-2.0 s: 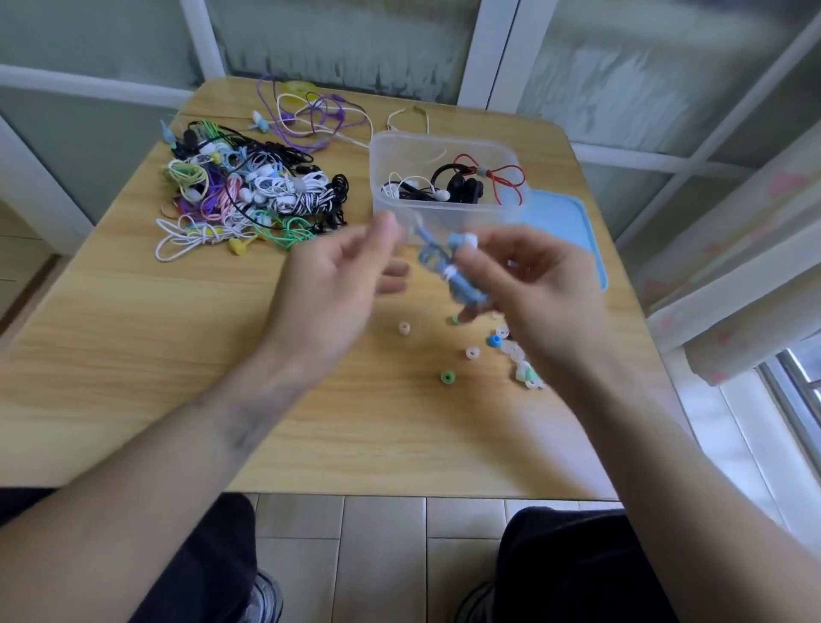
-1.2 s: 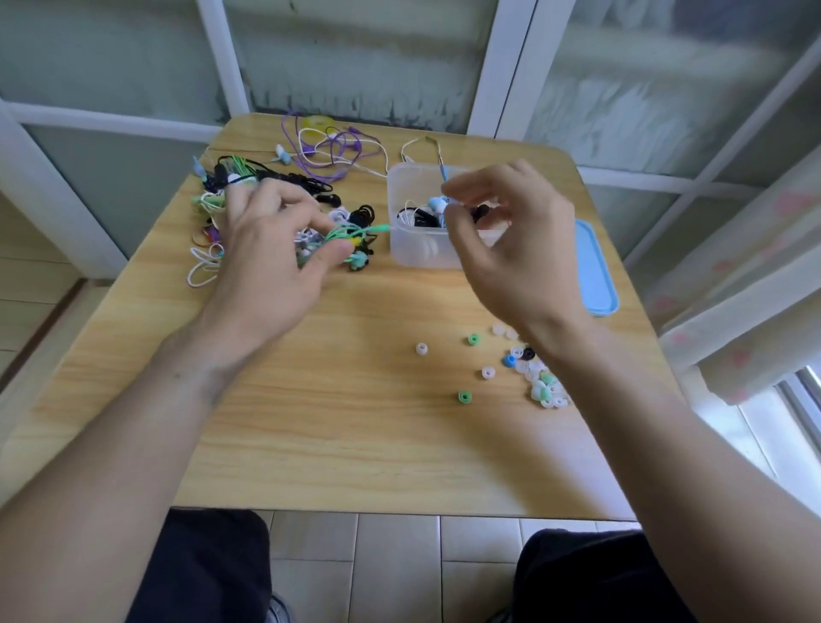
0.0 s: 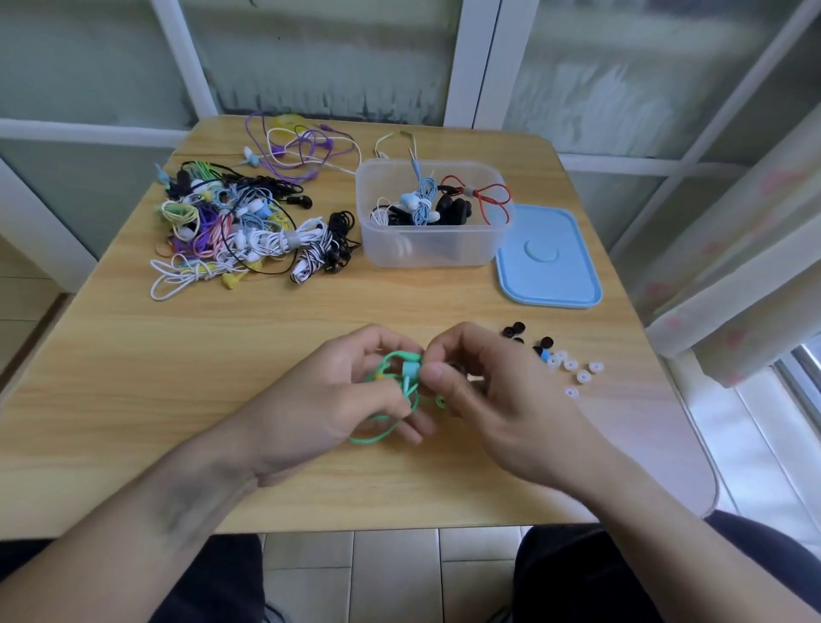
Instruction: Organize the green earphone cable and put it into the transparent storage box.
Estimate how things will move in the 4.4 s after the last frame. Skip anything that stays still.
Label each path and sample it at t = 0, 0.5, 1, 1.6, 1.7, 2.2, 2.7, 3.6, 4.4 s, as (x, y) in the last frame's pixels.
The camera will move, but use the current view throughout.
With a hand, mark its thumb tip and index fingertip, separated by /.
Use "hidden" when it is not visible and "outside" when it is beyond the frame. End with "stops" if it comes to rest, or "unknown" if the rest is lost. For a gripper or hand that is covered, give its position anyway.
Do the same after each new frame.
green earphones: (391, 389) (379, 375) (369, 355) (380, 372) (372, 369) (369, 363) (381, 368) (382, 380) (383, 393)
green silicone ear tip: (440, 402) (440, 402) (440, 402) (440, 402) (440, 402) (445, 383) (451, 360) (449, 369) (444, 388)
left hand: (411, 404)/(427, 368) (420, 377)/(415, 374) (416, 354)/(417, 339) (431, 375)/(436, 364) (422, 371)/(428, 360) (418, 368)/(422, 357) (436, 368)/(439, 356) (441, 389)/(439, 362) (451, 407)/(452, 396)
right hand: (423, 367)/(430, 376) (432, 370)/(425, 377) (444, 373)/(453, 361) (442, 372)/(437, 363) (461, 362)/(454, 346) (444, 375)/(444, 380) (458, 371)/(448, 354) (455, 395)/(467, 353) (452, 390)/(447, 380)

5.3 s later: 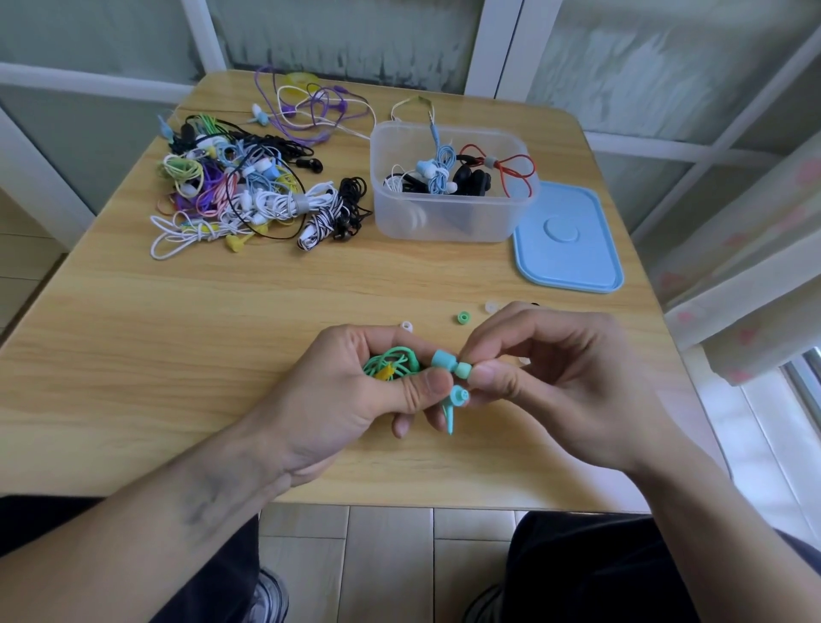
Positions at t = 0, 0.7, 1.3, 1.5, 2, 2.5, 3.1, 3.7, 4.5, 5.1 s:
green earphones: (395, 365) (395, 377) (391, 379) (392, 366) (385, 349) (359, 314) (364, 319) (369, 330) (384, 347) (384, 357)
green silicone ear tip: (462, 370) (458, 384) (454, 385) (454, 364) (431, 280) (433, 287) (437, 297) (441, 307) (448, 350) (449, 364)
left hand: (460, 388)/(463, 376) (459, 401)/(449, 388) (461, 402)/(440, 389) (455, 383)/(434, 375) (431, 343)/(424, 346) (391, 296)/(390, 299) (405, 297)/(413, 293) (426, 313)/(426, 301) (436, 351)/(444, 343) (443, 359)/(437, 361)
right hand: (472, 371)/(470, 369) (465, 387)/(465, 382) (455, 386)/(459, 380) (457, 366)/(469, 367) (472, 318)/(471, 308) (420, 284)/(410, 282) (438, 298)/(441, 276) (452, 326)/(437, 299) (456, 352)/(449, 339) (452, 368)/(454, 358)

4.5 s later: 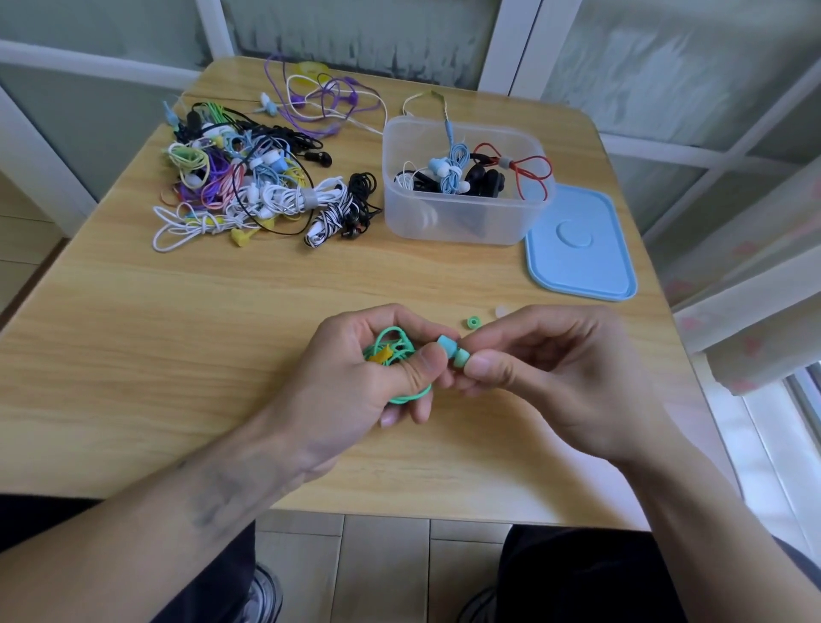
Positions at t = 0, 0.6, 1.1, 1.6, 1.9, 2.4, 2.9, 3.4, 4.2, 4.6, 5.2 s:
green earphones: (395, 355) (395, 365) (386, 348) (386, 346) (387, 353) (373, 331) (371, 335) (381, 342) (391, 354) (383, 348) (388, 358)
green silicone ear tip: (460, 358) (461, 373) (454, 345) (445, 331) (434, 326) (424, 321) (415, 316) (405, 311) hidden hidden hidden
green silicone ear tip: (472, 322) (472, 322) (472, 322) (472, 322) (472, 322) (470, 327) (468, 332) (465, 338) (457, 358) (451, 357) (460, 352)
left hand: (449, 361)/(458, 353) (456, 369)/(451, 371) (443, 342)/(440, 341) (439, 336)/(442, 339) (423, 325)/(433, 331) (419, 315)/(391, 316) (403, 340)/(416, 326) (418, 334)/(430, 293) (464, 340)/(436, 353) (451, 343)/(426, 353) (446, 344)/(448, 349)
right hand: (470, 362)/(462, 348) (466, 378)/(468, 368) (460, 361)/(452, 355) (452, 343)/(452, 321) (494, 307)/(479, 289) (454, 328)/(465, 334) (454, 346)/(454, 351) (463, 348)/(460, 331) (451, 380)/(458, 352) (462, 366)/(446, 343) (470, 359)/(467, 349)

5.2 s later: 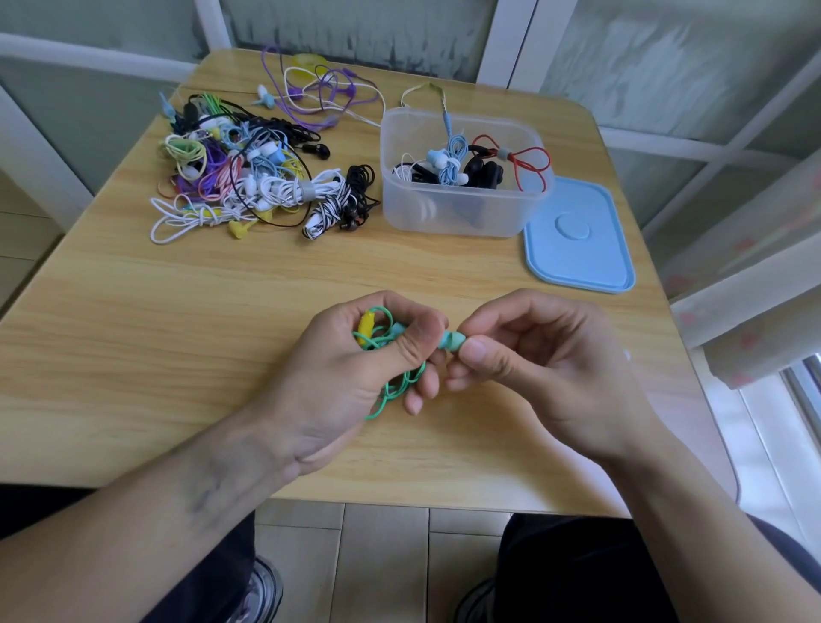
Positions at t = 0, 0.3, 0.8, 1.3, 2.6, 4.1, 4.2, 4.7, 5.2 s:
green earphones: (385, 347) (384, 348) (385, 348) (387, 354) (389, 355) (404, 334) (405, 330) (416, 340) (418, 322)
green silicone ear tip: (457, 340) (455, 343) (456, 349) (453, 358) (459, 366) (456, 292) (462, 295) (476, 317) (471, 302)
left hand: (443, 333)/(446, 338) (441, 332)/(444, 340) (445, 335)/(443, 344) (451, 349)/(441, 360) (449, 357)/(436, 359) (450, 283)/(471, 323) (452, 283)/(463, 316) (471, 310)/(461, 331) (469, 291)/(453, 312)
right hand: (467, 348)/(464, 338) (466, 346)/(463, 336) (463, 352)/(464, 342) (461, 360)/(452, 343) (463, 371)/(453, 356) (470, 292)/(449, 275) (483, 300)/(461, 279) (489, 327)/(486, 316) (486, 308)/(483, 299)

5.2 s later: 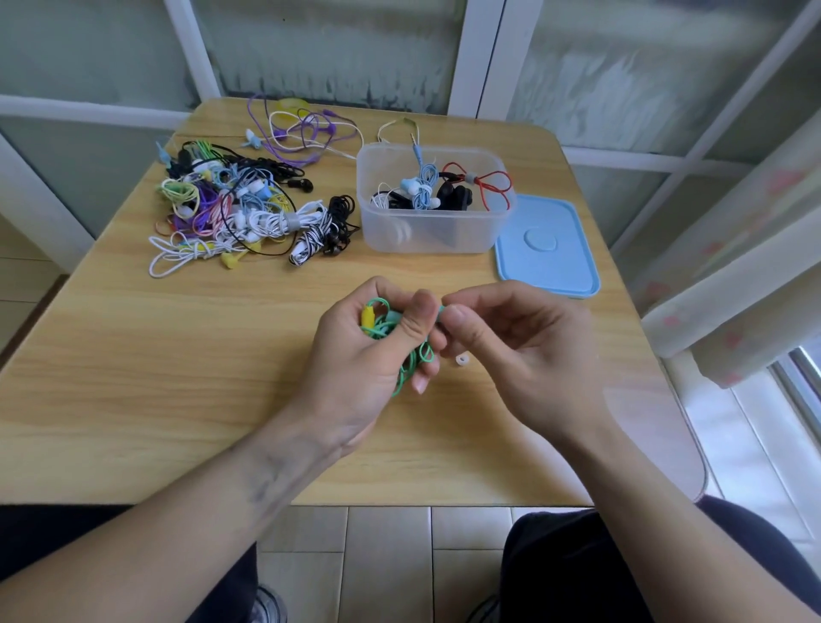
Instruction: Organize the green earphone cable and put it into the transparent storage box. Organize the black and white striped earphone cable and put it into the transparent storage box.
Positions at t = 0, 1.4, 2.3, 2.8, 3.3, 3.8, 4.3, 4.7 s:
green earphones: (390, 331) (408, 205) stops
black and white striped earphones: (309, 241) (314, 242) (350, 320) (359, 358) (373, 375) (356, 363) (354, 369) (364, 373)
green silicone ear tip: (441, 312) (374, 356) hidden hidden hidden hidden hidden hidden
left hand: (434, 301)/(423, 321) (314, 257)/(309, 223) (395, 290)/(379, 291) (417, 325)/(428, 316) (442, 362)/(445, 334) (415, 324)/(417, 327) (405, 323)/(411, 331) (415, 327)/(422, 323)
right hand: (450, 315)/(448, 308) (459, 293)/(454, 288) (408, 318)/(404, 273) (443, 339)/(443, 324) (464, 370)/(468, 344) (456, 359)/(453, 353) (483, 295)/(472, 288) (449, 310)/(460, 302)

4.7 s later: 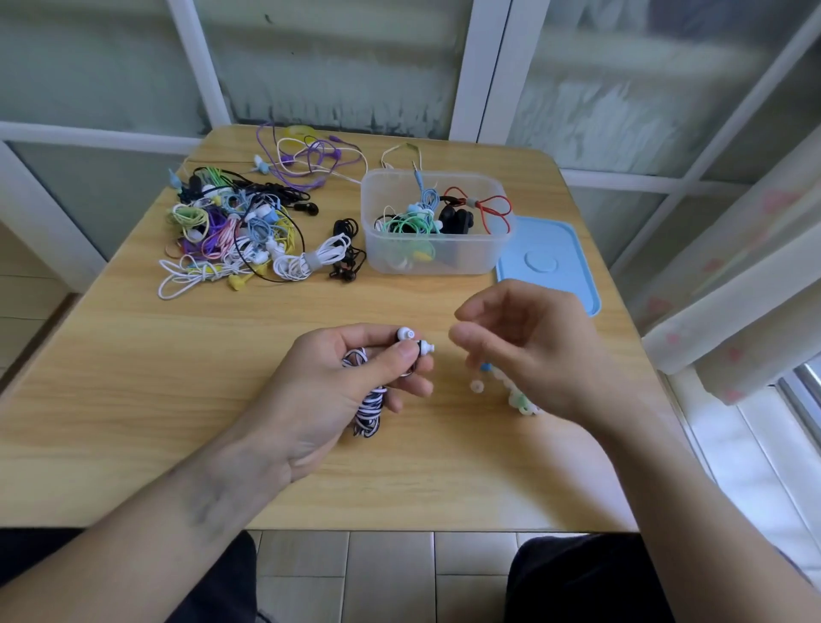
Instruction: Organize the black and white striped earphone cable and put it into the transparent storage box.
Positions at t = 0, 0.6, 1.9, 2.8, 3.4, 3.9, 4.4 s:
black and white striped earphones: (367, 394) (371, 392) (369, 422) (377, 408) (378, 414) (382, 410) (376, 383)
translucent white ear tip: (462, 343) (448, 349) (439, 393) (446, 411) (446, 379) hidden hidden
translucent white ear tip: hidden hidden hidden (483, 342) (463, 348) (447, 353) (451, 352)
left hand: (418, 349)/(424, 346) (426, 351)/(430, 344) (424, 386)/(437, 383) (436, 397)/(442, 399) (439, 374)/(431, 371) (438, 355)/(434, 364) (450, 368)/(442, 364)
right hand: (450, 333)/(461, 325) (460, 362)/(451, 343) (447, 394)/(445, 388) (449, 411)/(460, 406) (485, 334)/(480, 335) (459, 367)/(455, 347) (466, 363)/(453, 343)

